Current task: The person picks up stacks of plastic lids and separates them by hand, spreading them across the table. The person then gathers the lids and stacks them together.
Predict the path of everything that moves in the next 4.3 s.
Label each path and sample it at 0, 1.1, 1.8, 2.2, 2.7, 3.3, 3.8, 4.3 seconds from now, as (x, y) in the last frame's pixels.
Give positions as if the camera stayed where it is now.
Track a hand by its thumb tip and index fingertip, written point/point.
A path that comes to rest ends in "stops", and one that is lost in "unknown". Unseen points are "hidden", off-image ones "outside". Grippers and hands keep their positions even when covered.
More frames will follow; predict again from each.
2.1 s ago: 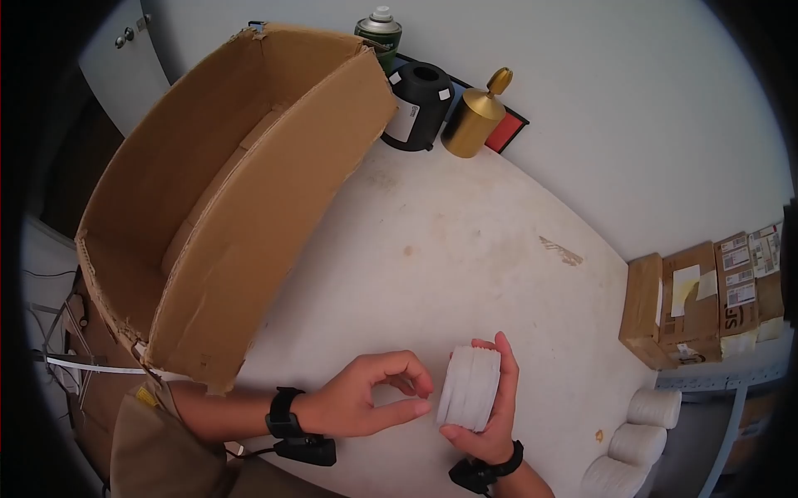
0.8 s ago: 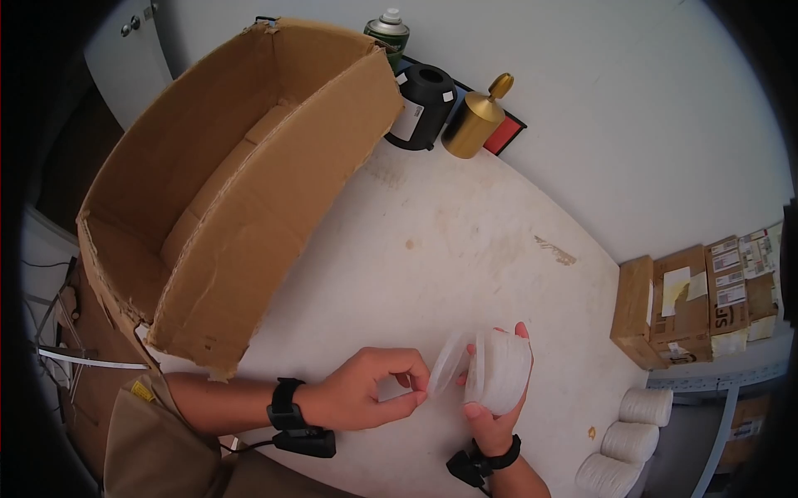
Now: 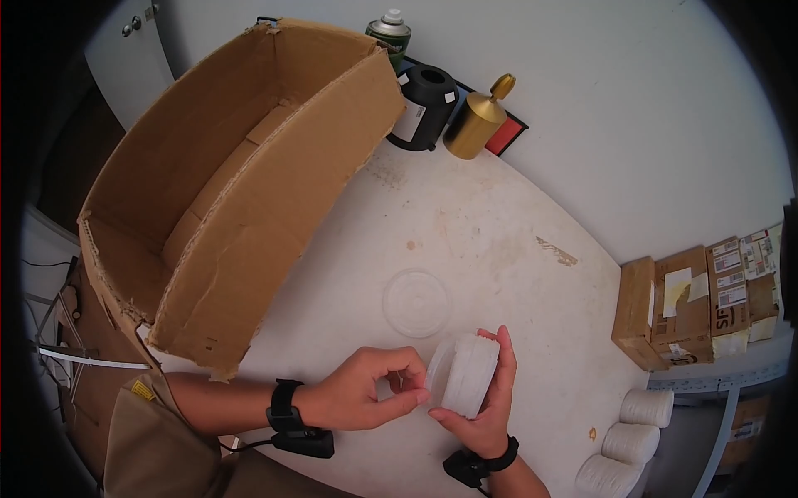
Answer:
short stack of translucent plastic lids: (470, 376) (445, 393) (453, 392) (450, 394) (467, 398) (453, 395) (458, 397) (464, 400)
clear round plastic lid: (439, 371) (431, 332) stops
left hand: (425, 397)/(418, 390) (414, 371)/(413, 379) (416, 375)/(408, 376) (417, 381)/(419, 385) (409, 373)/(405, 379) (418, 384)/(414, 385) stops
right hand: (422, 414)/(501, 327) (406, 435)/(482, 342) (407, 433)/(493, 341) (404, 435)/(486, 344) (413, 439)/(499, 345) (404, 437)/(491, 348) (407, 430)/(492, 349) (413, 430)/(496, 350)

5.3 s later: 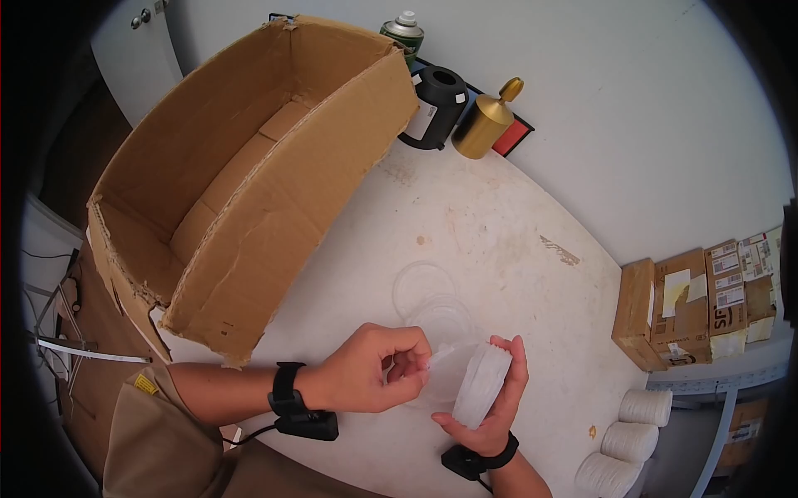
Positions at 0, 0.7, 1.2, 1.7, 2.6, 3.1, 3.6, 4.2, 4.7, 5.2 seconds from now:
short stack of translucent plastic lids: (481, 386) (462, 394) (475, 391) (493, 392) (449, 393) (475, 398) (460, 386) (468, 390) (443, 391) (454, 389)
left hand: (429, 382)/(418, 375) (444, 441)/(454, 382) (436, 406)/(432, 381) (417, 343)/(407, 345) (430, 371)/(430, 378) (418, 345)/(413, 345) (429, 389)/(422, 386) (412, 332)/(412, 323) (427, 371)/(417, 379) (418, 351)/(411, 350)
right hand: (424, 418)/(515, 338) (407, 425)/(505, 346) (427, 428)/(512, 342) (449, 430)/(529, 344) (427, 423)/(478, 351) (432, 428)/(506, 357) (425, 417)/(493, 346) (429, 422)/(504, 351) (416, 419)/(468, 350) (421, 417)/(488, 348)

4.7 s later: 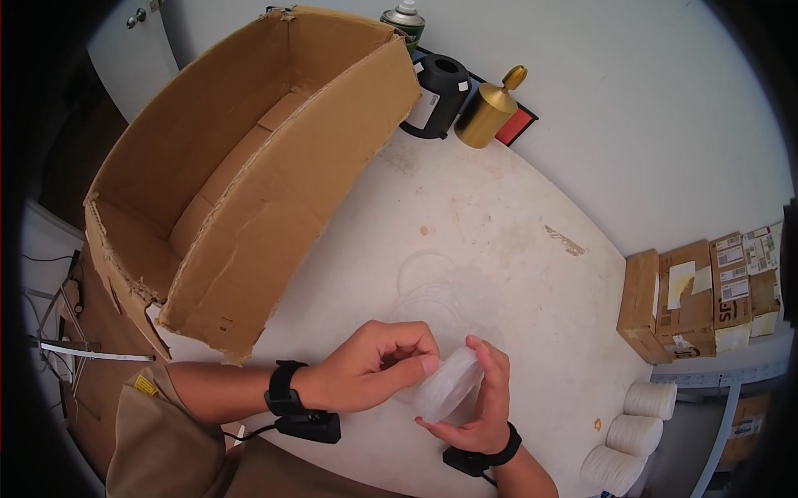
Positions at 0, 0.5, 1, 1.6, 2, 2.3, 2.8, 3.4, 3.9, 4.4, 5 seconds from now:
short stack of translucent plastic lids: (449, 385) (461, 382) (464, 388) (460, 379) (470, 385) (460, 383) (455, 383) (491, 363) (495, 357) stops
left hand: (433, 365)/(423, 373) (424, 344)/(417, 343) (426, 355)/(419, 359) (436, 379)/(431, 377) (425, 342)/(417, 340) (436, 380)/(427, 372) (435, 381)/(428, 378) (402, 299)/(393, 296) (437, 379)/(454, 345) (421, 388)/(462, 330) (426, 377)/(457, 325)
right hand: (422, 413)/(475, 342) (427, 412)/(495, 341) (426, 416)/(492, 344) (421, 409)/(490, 335) (426, 410)/(503, 343) (419, 410)/(488, 341) (418, 412)/(481, 342) (442, 389)/(522, 330) (479, 375)/(546, 328) (596, 488)/(580, 495) (589, 477)/(613, 477)

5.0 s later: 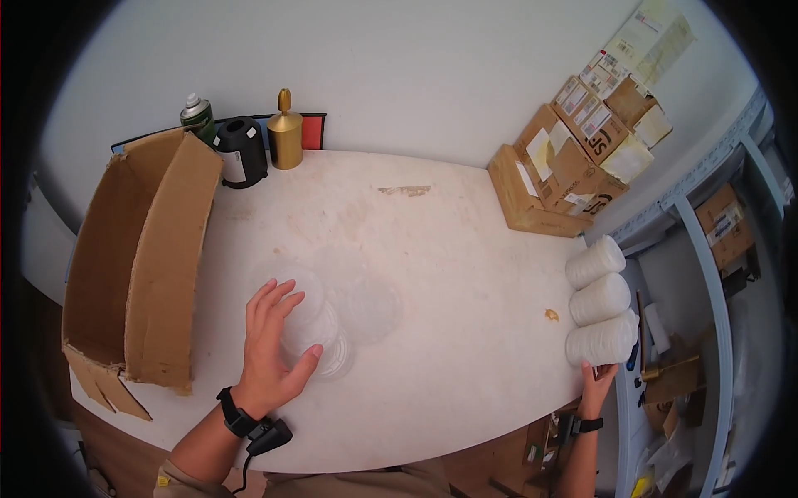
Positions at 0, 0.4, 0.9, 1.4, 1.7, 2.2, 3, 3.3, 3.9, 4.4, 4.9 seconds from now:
tall stack of translucent plastic lids: (600, 344) (573, 345) (463, 301) (380, 335) (349, 329) (348, 331) (363, 352) (372, 355) (358, 358) stops
clear round plastic lid: hidden hidden hidden hidden hidden hidden (374, 276) (374, 276) (400, 275) (401, 281) (403, 292)
left hand: (312, 350)/(301, 298) (322, 365)/(317, 306) (336, 359)/(361, 325) (384, 386)/(349, 287) (370, 381)/(331, 286) (369, 382)/(341, 291) (383, 397)/(365, 310) (385, 401)/(370, 315) (373, 410)/(357, 324) (374, 412)/(356, 325) unknown
right hand: (584, 363)/(611, 349) (555, 370)/(585, 348) (453, 344)/(465, 304) (386, 382)/(391, 316) (372, 398)/(357, 327) (379, 382)/(365, 340) (432, 349)/(380, 302) (417, 335)/(386, 311) (408, 306)/(406, 287) (408, 307)/(409, 300) (432, 272)/(428, 275)

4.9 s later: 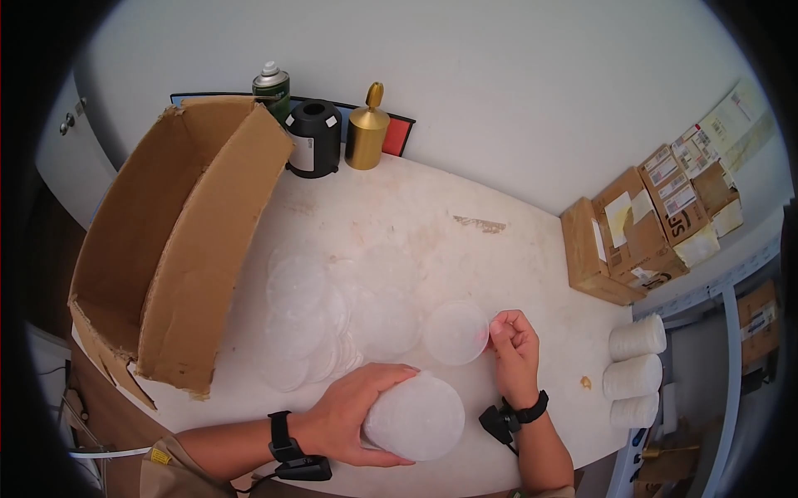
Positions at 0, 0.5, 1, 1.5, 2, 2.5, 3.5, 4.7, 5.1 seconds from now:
tall stack of translucent plastic lids: (413, 415) (414, 414) (402, 409) (412, 405) (379, 398) (397, 396) (411, 392) stops
clear round plastic lid: hidden hidden hidden hidden hidden hidden (443, 383) (462, 381) (500, 341)
right hand: (496, 324)/(490, 325) (500, 402)/(490, 380) (439, 410)/(424, 361) (478, 397)/(440, 358) (436, 394)/(430, 357) (425, 423)/(430, 354) (452, 381)/(443, 365) (471, 380)/(475, 380) (491, 362)/(506, 343)

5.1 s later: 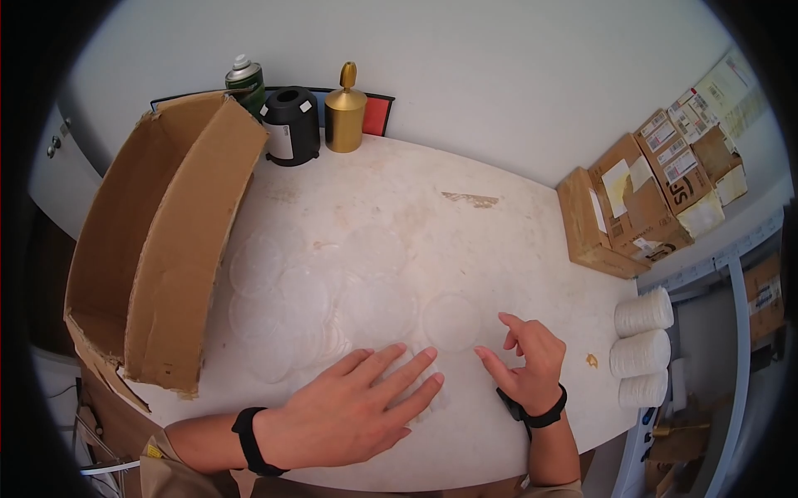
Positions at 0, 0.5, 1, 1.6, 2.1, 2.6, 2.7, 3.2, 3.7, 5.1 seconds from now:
clear round plastic lid: (496, 321) (507, 303) stops
clear round plastic lid: hidden (449, 371) (515, 324) (519, 348) stops
clear round plastic lid: hidden hidden hidden (442, 372) (471, 351) (484, 305) stops
thin bunch of clear plastic lids: hidden hidden hidden hidden hidden (445, 376) (444, 375) (457, 371) (424, 384) (421, 378)
left hand: (401, 429)/(435, 383) (404, 428)/(437, 375) (398, 430)/(441, 385) (395, 429)/(432, 373) (396, 431)/(434, 387) (395, 431)/(408, 389) (398, 431)/(402, 388) (400, 414)/(396, 394) (402, 426)/(398, 415) (397, 420)/(394, 413)
right hand: (486, 344)/(501, 323) (464, 373)/(472, 375) (497, 340)/(502, 339) (452, 386)/(457, 385) (477, 360)/(483, 363) (445, 394)/(459, 352) (440, 401)/(450, 350) (455, 411)/(467, 337) (409, 429)/(426, 374) (412, 419)/(421, 410)

